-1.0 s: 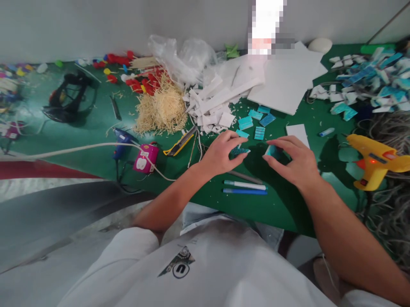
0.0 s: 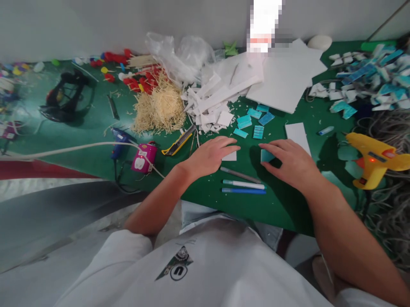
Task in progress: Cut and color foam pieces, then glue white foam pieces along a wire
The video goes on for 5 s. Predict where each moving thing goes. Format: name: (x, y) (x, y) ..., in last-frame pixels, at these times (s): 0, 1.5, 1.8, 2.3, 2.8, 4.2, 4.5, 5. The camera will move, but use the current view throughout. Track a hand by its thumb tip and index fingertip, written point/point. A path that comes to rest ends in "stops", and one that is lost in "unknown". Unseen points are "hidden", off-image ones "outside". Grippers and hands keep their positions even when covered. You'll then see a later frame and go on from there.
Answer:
short teal and white foam strip: (241, 133) (245, 135) (241, 142) (241, 157) (243, 156) (239, 156) stops
left hand: (216, 154)/(238, 149) (246, 138)/(239, 123) (239, 146)/(242, 134) (236, 160)/(246, 147) (243, 159)/(248, 148) (255, 136)/(268, 114) (262, 122)/(270, 107) (265, 122)/(273, 112)
right hand: (263, 159)/(256, 147) (271, 147)/(267, 141) (271, 147)/(267, 141) (270, 147)/(265, 142) (269, 148)/(264, 142) stops

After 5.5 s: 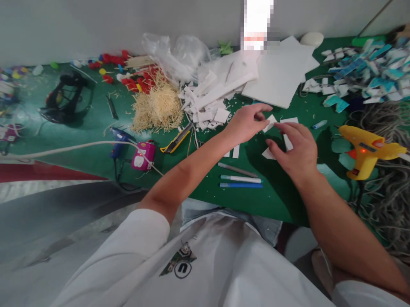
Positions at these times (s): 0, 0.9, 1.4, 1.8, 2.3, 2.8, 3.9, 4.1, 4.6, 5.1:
notched teal and white foam piece: (227, 154) (226, 151) (219, 149) (220, 150) (222, 151) (219, 149) (213, 151) (221, 150) (215, 150) (203, 153)
blue and white foam rectangle: (270, 124) (248, 148) (229, 147) (230, 148) (230, 150) (230, 150) (221, 149) (230, 149) (236, 149) (236, 149)
left hand: (263, 123)/(271, 112) (225, 158)/(232, 140) (220, 154)/(225, 137) (223, 155)/(228, 137) (227, 156)/(232, 134) (216, 154)/(225, 138) (211, 155)/(216, 144) (220, 155)/(224, 144) (212, 154)/(217, 141) (200, 157)/(206, 149)
right hand: (267, 140)/(268, 126) (247, 153)/(243, 139) (231, 150)/(226, 139) (235, 156)/(229, 142) (242, 153)/(238, 139) (267, 148)/(267, 135) (269, 145)/(268, 135) (269, 145)/(268, 136) (271, 144)/(269, 136) (273, 144)/(269, 138)

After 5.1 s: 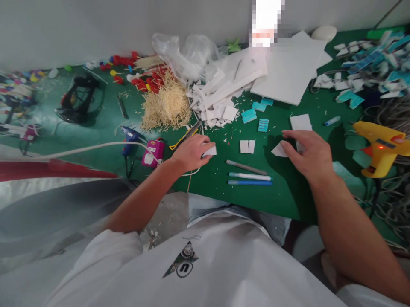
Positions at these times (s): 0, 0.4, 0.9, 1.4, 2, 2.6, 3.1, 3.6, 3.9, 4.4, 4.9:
notched teal and white foam piece: (210, 151) (222, 146) (222, 150) (223, 150) (223, 150) (223, 151) stops
left hand: (208, 154)/(213, 146) (217, 148)/(224, 142) (221, 153)/(226, 143) (218, 153)/(225, 143) (221, 156)/(226, 148) (221, 155)/(227, 147) (225, 145)/(225, 146) (224, 140)/(225, 144) (225, 142)/(223, 145) (221, 136)/(222, 141) (207, 125)/(211, 126)

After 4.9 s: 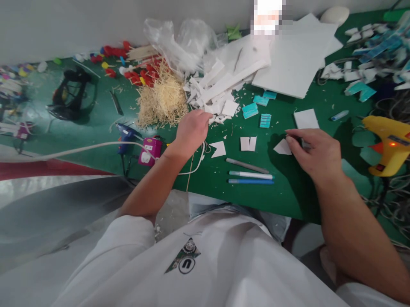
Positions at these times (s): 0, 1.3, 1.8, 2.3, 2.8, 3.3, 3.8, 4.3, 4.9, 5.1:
notched teal and white foam piece: (218, 149) (218, 149) (218, 149) (218, 149) (218, 149) (218, 149) (220, 150) (227, 147) stops
left hand: (205, 121)/(210, 122) (198, 116)/(198, 123) (194, 115)/(200, 107) (189, 117)/(199, 118) (197, 118)/(200, 108) (218, 131)/(219, 126) (219, 155)/(222, 135) (227, 151)/(235, 134) stops
right hand: (286, 138)/(281, 134) (286, 138)/(281, 135) (287, 137)/(280, 134) (288, 137)/(282, 134) (284, 139)/(278, 136) (256, 151)/(252, 128) (256, 147)/(247, 131) (253, 150)/(243, 135) (248, 150)/(241, 134) (257, 148)/(249, 133)

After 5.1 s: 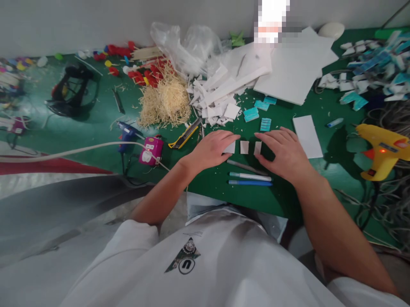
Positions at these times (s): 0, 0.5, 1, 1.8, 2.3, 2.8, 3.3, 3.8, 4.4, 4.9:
short teal and white foam strip: (258, 148) (256, 150) (257, 150) (257, 150) (257, 150) (254, 124) (254, 146) stops
long teal and white foam strip: (252, 117) (252, 117) (252, 117) (269, 130) (273, 135) (281, 130) (274, 138) (290, 130) (277, 132) (279, 130)
left hand: (228, 152)/(238, 137) (238, 152)/(248, 138) (240, 133)/(246, 117) (265, 136)/(266, 129) (259, 142)/(260, 131) (255, 117)/(257, 125) (249, 150)/(262, 133) (250, 148)/(259, 129) (248, 148)/(256, 129) (247, 150)/(255, 131)
right hand: (257, 151)/(249, 136) (256, 152)/(249, 139) (283, 133)/(280, 121) (264, 146)/(269, 122) (266, 147)/(277, 117) (274, 141)/(292, 108) (272, 146)/(264, 131) (295, 136)/(274, 126) (275, 142)/(273, 118) (260, 136)/(253, 122)

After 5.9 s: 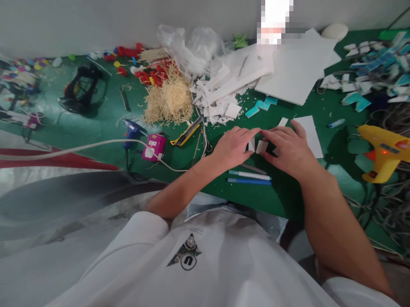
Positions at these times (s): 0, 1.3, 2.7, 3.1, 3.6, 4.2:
left hand: (248, 149)/(257, 130) (227, 150)/(236, 135) (242, 149)/(251, 135) (202, 144)/(199, 147) (189, 144)/(190, 147) (195, 139)/(195, 137)
right hand: (260, 149)/(253, 135) (265, 152)/(258, 140) (274, 152)/(268, 141) (279, 144)/(278, 132) stops

